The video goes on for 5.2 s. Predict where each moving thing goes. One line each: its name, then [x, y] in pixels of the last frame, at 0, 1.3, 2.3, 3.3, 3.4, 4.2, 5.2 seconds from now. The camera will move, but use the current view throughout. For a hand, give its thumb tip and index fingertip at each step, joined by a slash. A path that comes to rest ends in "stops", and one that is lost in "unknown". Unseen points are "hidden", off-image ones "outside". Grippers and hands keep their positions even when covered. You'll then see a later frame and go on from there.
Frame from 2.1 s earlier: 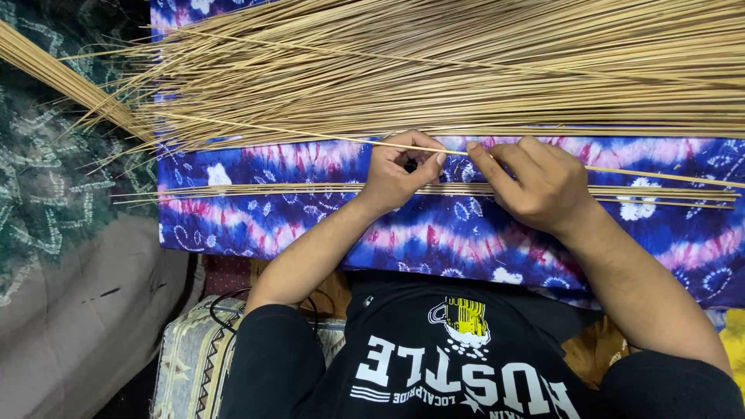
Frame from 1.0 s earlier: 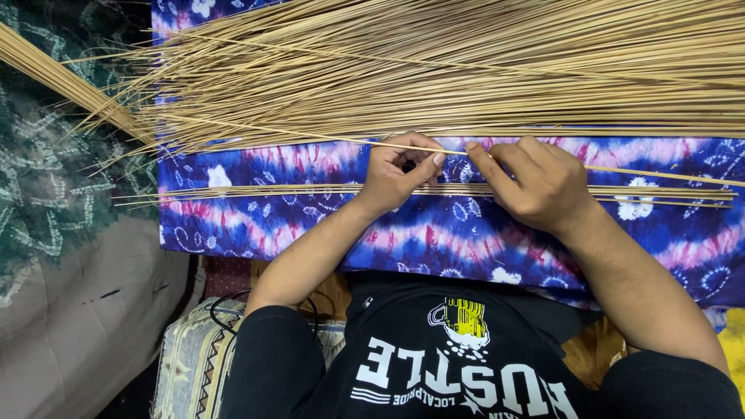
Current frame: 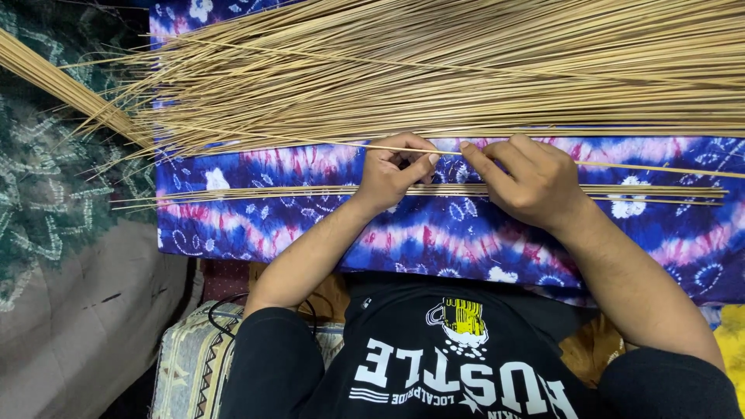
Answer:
long thin tan reed: [451, 152] [465, 153] [438, 140] [421, 161] [420, 161] [428, 150] [412, 151]
left hand: [439, 156]/[441, 153] [418, 155]/[424, 159] [386, 140]/[389, 148] [448, 162]/[447, 155] stops
right hand: [486, 160]/[465, 146] [492, 152]/[479, 143] [520, 135]/[511, 131] [490, 164]/[472, 146] [489, 165]/[470, 147] [485, 163]/[471, 145] [481, 160]/[467, 146]

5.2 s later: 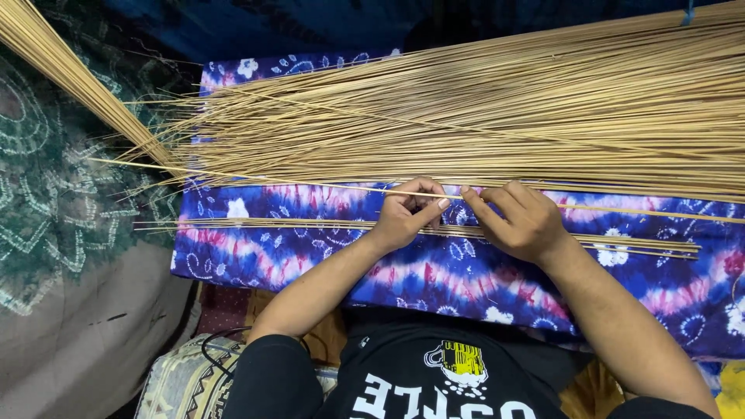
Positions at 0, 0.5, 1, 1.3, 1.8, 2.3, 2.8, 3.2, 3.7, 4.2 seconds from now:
long thin tan reed: [419, 194] [421, 192] [418, 191] [415, 192] [408, 193] [376, 188] [371, 186] [380, 199] [362, 186] [354, 174]
left hand: [447, 203]/[446, 198] [445, 201]/[446, 197] [443, 201]/[443, 199] [444, 200]/[441, 199] [443, 202]/[439, 201] [443, 202]/[443, 197] [443, 201]/[440, 197] [446, 206]/[447, 201] [434, 194]/[436, 193] [425, 187]/[427, 184]
right hand: [479, 206]/[468, 193] [479, 210]/[467, 192] [478, 212]/[466, 194] [478, 213]/[465, 194] [477, 215]/[463, 195] [480, 213]/[464, 193] [481, 210]/[461, 192] [480, 212]/[459, 197] [485, 209]/[463, 191] [494, 207]/[471, 189]

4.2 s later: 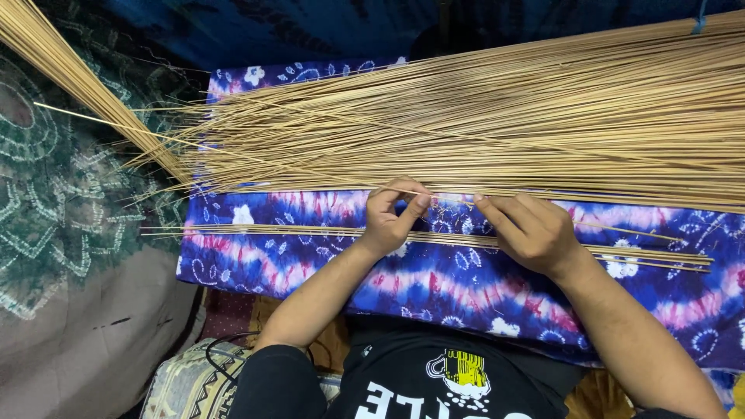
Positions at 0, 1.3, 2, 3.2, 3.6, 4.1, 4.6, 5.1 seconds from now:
long thin tan reed: [359, 183] [341, 201] [332, 179] [306, 190] [304, 187] [304, 186] [298, 182] [298, 177]
left hand: [430, 196]/[431, 193] [437, 202]/[435, 199] [402, 186]/[416, 182] [446, 210]/[449, 204] stops
right hand: [500, 217]/[476, 198] [497, 200]/[492, 195] [513, 187]/[513, 180] [483, 207]/[486, 189] [489, 211]/[478, 207] [493, 210]/[477, 203] [480, 203]/[480, 189] [481, 203]/[481, 189]

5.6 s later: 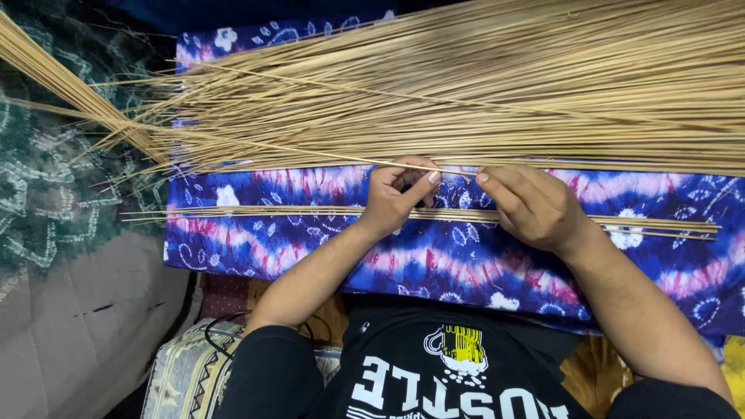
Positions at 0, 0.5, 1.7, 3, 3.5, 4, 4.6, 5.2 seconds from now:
long thin tan reed: [262, 145] [234, 140] [225, 129] [207, 89] [201, 100] [207, 151] [206, 139] [204, 124]
left hand: [437, 176]/[440, 170] [437, 176]/[437, 169] [429, 167]/[435, 157] [294, 115]/[308, 111] [398, 144]/[393, 147] [458, 201]/[458, 194] [447, 192]/[451, 183] [445, 190]/[448, 183]
right hand: [491, 186]/[475, 174] [490, 190]/[472, 175] [496, 189]/[472, 176] [513, 178]/[489, 170] [494, 182]/[484, 178] [473, 203]/[466, 190] [477, 192]/[468, 188] [479, 194]/[467, 189]

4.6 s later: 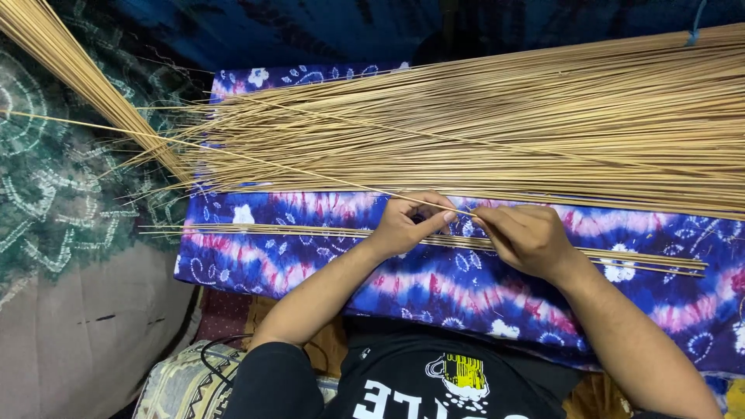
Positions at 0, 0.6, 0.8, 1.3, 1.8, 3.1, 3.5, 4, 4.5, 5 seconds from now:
long thin tan reed: [241, 157] [240, 145] [241, 146] [240, 152] [240, 159] [241, 144] [240, 145] [236, 170] [235, 171] [236, 160]
left hand: [453, 217]/[456, 210] [451, 216]/[454, 210] [451, 216]/[452, 210] [454, 216]/[456, 213] [458, 219]/[459, 215] [450, 217]/[451, 210] [455, 218]/[457, 208] [456, 221]/[449, 215] [456, 223]/[440, 218] [457, 221]/[458, 215]
right hand: [480, 218]/[471, 214] [482, 221]/[471, 215] [482, 223]/[470, 217] [478, 221]/[463, 218] [477, 220]/[463, 223] [479, 222]/[467, 214] [488, 217]/[472, 209] [492, 229]/[467, 213] [491, 229]/[467, 215] [479, 225]/[466, 212]

